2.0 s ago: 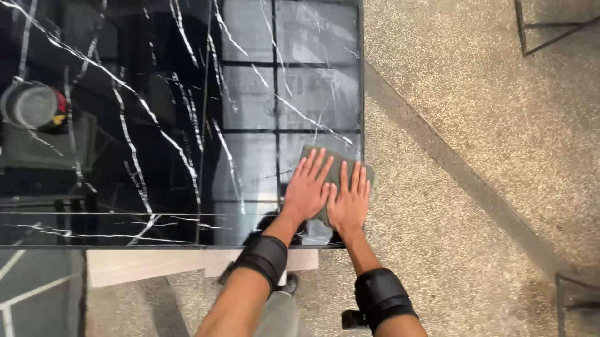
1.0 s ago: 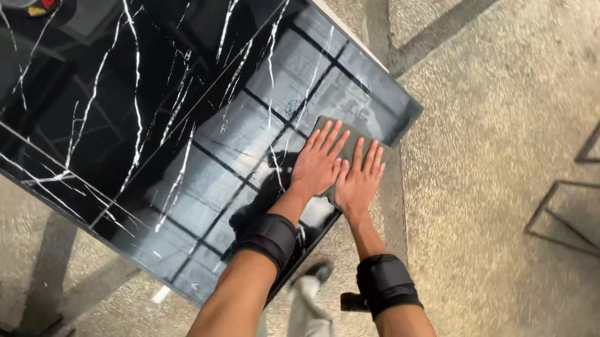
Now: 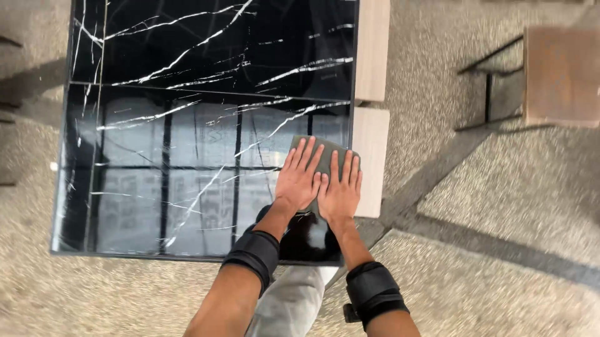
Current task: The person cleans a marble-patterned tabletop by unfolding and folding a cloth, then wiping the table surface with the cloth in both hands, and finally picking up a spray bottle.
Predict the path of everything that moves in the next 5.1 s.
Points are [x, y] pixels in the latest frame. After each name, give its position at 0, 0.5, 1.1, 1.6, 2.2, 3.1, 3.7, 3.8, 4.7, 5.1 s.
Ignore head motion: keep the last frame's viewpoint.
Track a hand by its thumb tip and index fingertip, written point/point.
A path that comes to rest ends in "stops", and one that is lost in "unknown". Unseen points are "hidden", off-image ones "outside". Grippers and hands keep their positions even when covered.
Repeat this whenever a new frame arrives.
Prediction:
gray-green folded cloth: [322, 173] [341, 136] [358, 92] [376, 51] [401, 8] outside outside outside outside outside
left hand: [318, 173]/[320, 144] [340, 139]/[334, 110] [357, 94]/[347, 69] [373, 56]/[357, 32] [403, 15]/[377, 9] outside outside outside/[301, 1] outside outside
right hand: [324, 174]/[335, 152] [343, 141]/[350, 116] [360, 93]/[363, 67] [376, 53]/[373, 25] [403, 16]/outside outside outside outside outside outside

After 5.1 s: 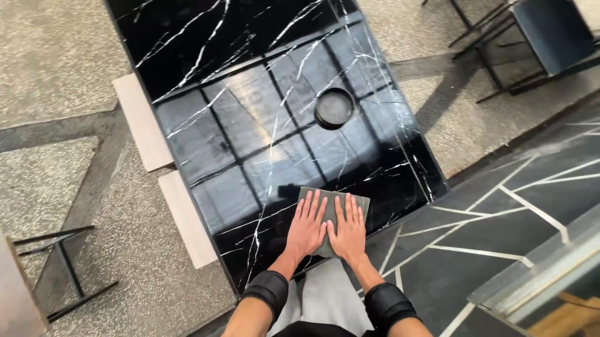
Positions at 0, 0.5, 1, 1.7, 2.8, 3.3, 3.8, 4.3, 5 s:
gray-green folded cloth: [332, 220] [400, 155] [407, 112] [388, 67] [378, 74] [337, 146] [319, 154] [344, 144] [367, 111]
left hand: [326, 222]/[324, 197] [394, 159]/[393, 134] [407, 116]/[403, 93] [384, 69]/[373, 50] [377, 82]/[359, 72] [339, 153]/[319, 156] [321, 164]/[304, 174] [346, 152]/[326, 156] [365, 117]/[345, 113]
right hand: [329, 221]/[339, 197] [397, 155]/[408, 131] [408, 113]/[417, 89] [387, 68]/[387, 44] [376, 81]/[364, 62] [337, 150]/[316, 143] [319, 162]/[298, 161] [350, 148]/[330, 143] [367, 116]/[350, 103]

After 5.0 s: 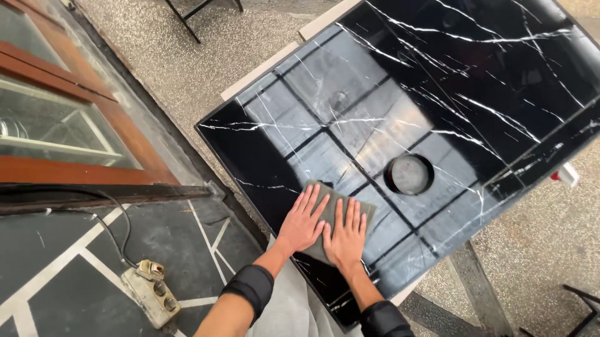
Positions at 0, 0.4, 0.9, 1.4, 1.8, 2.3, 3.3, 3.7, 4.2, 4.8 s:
gray-green folded cloth: [332, 223] [344, 126] [341, 82] [314, 196] [319, 198] [323, 158] [368, 311] [385, 308] [444, 215] [462, 162]
left hand: [324, 222]/[327, 194] [335, 127]/[334, 98] [327, 86]/[326, 55] [307, 199]/[301, 171] [309, 198]/[302, 172] [308, 157]/[298, 135] [357, 312]/[366, 282] [377, 308]/[387, 276] [433, 218]/[443, 194] [455, 160]/[462, 137]
right hand: [326, 224]/[340, 201] [338, 129]/[350, 104] [331, 86]/[343, 59] [310, 199]/[318, 173] [313, 199]/[319, 174] [311, 156]/[312, 128] [364, 313]/[380, 284] [381, 307]/[400, 280] [436, 216]/[455, 196] [456, 159]/[471, 136]

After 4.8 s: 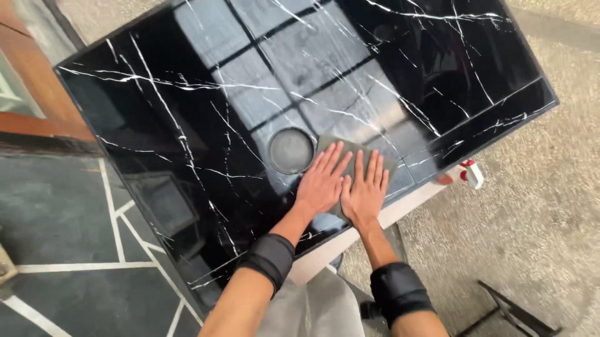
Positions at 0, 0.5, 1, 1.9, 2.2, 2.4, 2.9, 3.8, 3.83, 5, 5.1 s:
gray-green folded cloth: [351, 176] [385, 78] [390, 85] [438, 162] [440, 97] [437, 68] [493, 179] [534, 195] [533, 194] [372, 35] [359, 27]
left hand: [343, 174]/[348, 147] [375, 81]/[378, 50] [381, 85]/[382, 55] [431, 165]/[428, 134] [436, 97]/[428, 68] [428, 69]/[423, 38] [487, 188]/[475, 159] [526, 205]/[505, 181] [524, 199]/[502, 177] [381, 34]/[348, 38] [363, 30]/[331, 37]
right hand: [345, 172]/[360, 147] [380, 77]/[390, 47] [385, 83]/[394, 52] [435, 161]/[441, 128] [437, 95]/[438, 60] [433, 64]/[435, 30] [486, 182]/[482, 151] [527, 201]/[513, 168] [526, 196]/[511, 163] [376, 36]/[344, 25] [360, 33]/[326, 25]

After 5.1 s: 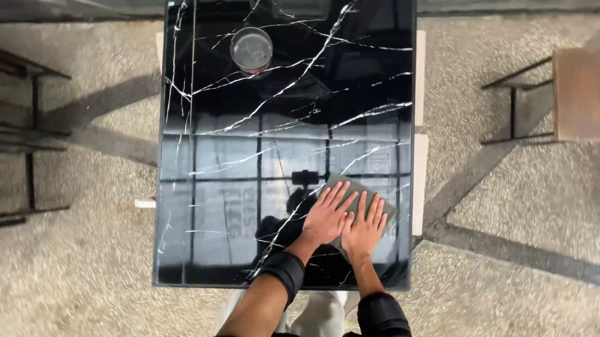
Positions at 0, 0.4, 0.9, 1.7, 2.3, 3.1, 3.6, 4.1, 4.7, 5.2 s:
gray-green folded cloth: [353, 212] [370, 178] [373, 112] [379, 134] [391, 282] [348, 139] [366, 92] [391, 92] [317, 178] [285, 314]
left hand: [350, 212]/[355, 190] [365, 178]/[365, 156] [365, 115]/[363, 91] [375, 141]/[373, 115] [387, 292]/[382, 265] [355, 151]/[349, 121] [367, 96]/[363, 66] [340, 74]/[327, 45] [322, 191]/[315, 158] [277, 330]/[274, 302]
right hand: [349, 212]/[365, 192] [366, 179]/[373, 155] [369, 112]/[371, 89] [377, 139]/[381, 113] [387, 278]/[389, 252] [352, 151]/[360, 120] [362, 99]/[367, 68] [374, 84]/[379, 57] [324, 187]/[328, 158] [281, 323]/[285, 295]

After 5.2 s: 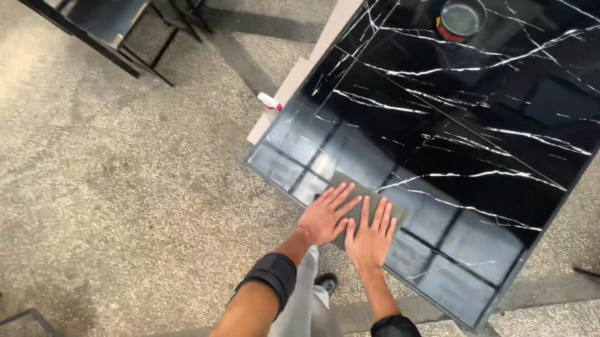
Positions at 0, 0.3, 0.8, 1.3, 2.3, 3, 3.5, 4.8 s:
gray-green folded cloth: [361, 212] [319, 174] [313, 76] [280, 149] [357, 234] [490, 219] [519, 120] [395, 162]
left hand: [348, 220]/[359, 195] [311, 173]/[321, 148] [306, 77]/[317, 52] [273, 151]/[285, 127] [349, 236]/[362, 211] [482, 218]/[495, 194] [514, 120]/[529, 98] [387, 161]/[399, 136]
right hand: [351, 219]/[368, 197] [315, 173]/[328, 150] [310, 77]/[324, 54] [277, 152]/[293, 129] [353, 237]/[371, 214] [481, 219]/[499, 196] [515, 121]/[535, 101] [389, 166]/[404, 146]

